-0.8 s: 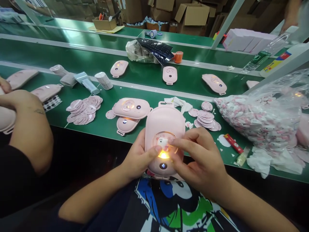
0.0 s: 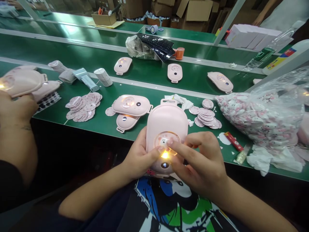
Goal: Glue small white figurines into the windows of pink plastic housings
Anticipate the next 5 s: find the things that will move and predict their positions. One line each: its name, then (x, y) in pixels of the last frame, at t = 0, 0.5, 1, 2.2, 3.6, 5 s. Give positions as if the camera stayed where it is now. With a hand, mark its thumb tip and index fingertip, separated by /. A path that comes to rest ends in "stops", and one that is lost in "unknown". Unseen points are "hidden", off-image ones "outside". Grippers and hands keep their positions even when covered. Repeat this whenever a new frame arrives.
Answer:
pink plastic housing: (167, 139) (168, 141) (168, 141) (169, 138) (168, 144) (183, 61)
small white figurine: (165, 140) (166, 145) (165, 144) (166, 143) (164, 150) hidden
left hand: (163, 146)/(159, 126) (165, 149)/(160, 127) (165, 146)/(159, 127) (163, 149)/(160, 130) (166, 155)/(160, 136) (177, 62)/(174, 63)
right hand: (175, 153)/(172, 146) (172, 153)/(174, 152) (175, 152)/(175, 143) (176, 150)/(194, 116) (173, 158)/(197, 118) (202, 138)/(197, 130)

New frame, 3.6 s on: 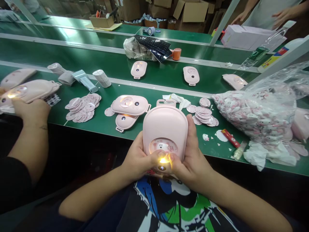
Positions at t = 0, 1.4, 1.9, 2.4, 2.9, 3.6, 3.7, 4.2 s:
pink plastic housing: (165, 140) (180, 61) (184, 69) stops
pink plastic housing: (139, 70) (139, 70) (139, 70) (147, 55) (134, 107) (143, 130) (145, 131) (149, 130)
round pink paper disc: hidden hidden hidden hidden hidden hidden (192, 109) (195, 100)
left hand: (163, 151)/(158, 134) (174, 62)/(171, 64) (145, 58)/(142, 60) (153, 37)/(152, 42) (140, 94)/(139, 88) (142, 125)/(141, 118) (143, 125)/(142, 117) (144, 126)/(143, 115)
right hand: (171, 154)/(192, 115) (199, 136)/(195, 128) unknown

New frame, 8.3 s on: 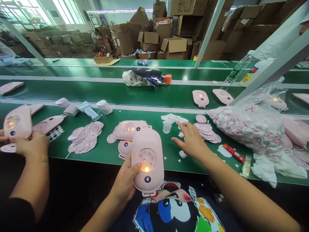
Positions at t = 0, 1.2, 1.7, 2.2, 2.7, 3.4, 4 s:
pink plastic housing: (147, 160) (151, 157) (151, 157) (151, 158) (149, 155) (136, 157) (139, 154)
small clear glue bottle: (167, 126) (189, 178) (190, 179) (190, 181) (189, 176) (171, 136) (171, 136)
left hand: (144, 161)/(140, 147) (149, 175)/(145, 153) (149, 176)/(145, 153) (152, 176)/(149, 157) (146, 174)/(139, 153) (135, 163)/(129, 153) (138, 159)/(133, 148)
right hand: (174, 138)/(175, 125) (189, 185)/(177, 170) (189, 187)/(179, 173) (190, 191)/(181, 176) (188, 183)/(180, 168) (178, 145)/(178, 137) (189, 158)/(187, 158)

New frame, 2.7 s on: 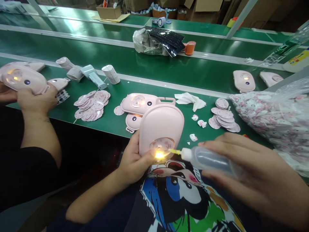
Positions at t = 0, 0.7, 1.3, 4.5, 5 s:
pink plastic housing: (161, 132) (145, 132) (148, 129) (176, 129) (173, 131)
small clear glue bottle: (210, 160) (184, 117) (184, 117) hidden hidden
small white figurine: (193, 137) (193, 137) (195, 140) (175, 135) (174, 137)
left hand: (155, 150)/(150, 128) (144, 138)/(137, 126) (148, 134)/(142, 122) (175, 141)/(170, 121) (171, 140)/(168, 123)
right hand: (207, 167)/(199, 150) (190, 127)/(191, 119) (199, 142)/(197, 141) unknown

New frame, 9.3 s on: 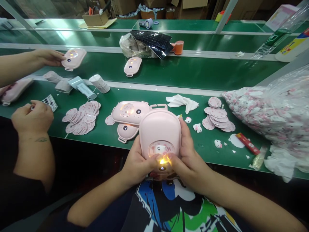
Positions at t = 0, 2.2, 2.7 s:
pink plastic housing: (160, 142) (182, 68) (182, 68)
pink plastic housing: (133, 66) (146, 61) (116, 67)
left hand: (160, 155)/(154, 134) (149, 50)/(146, 52) (111, 78)/(111, 72)
right hand: (169, 154)/(183, 119) (205, 143)/(199, 133) (202, 131)/(200, 123)

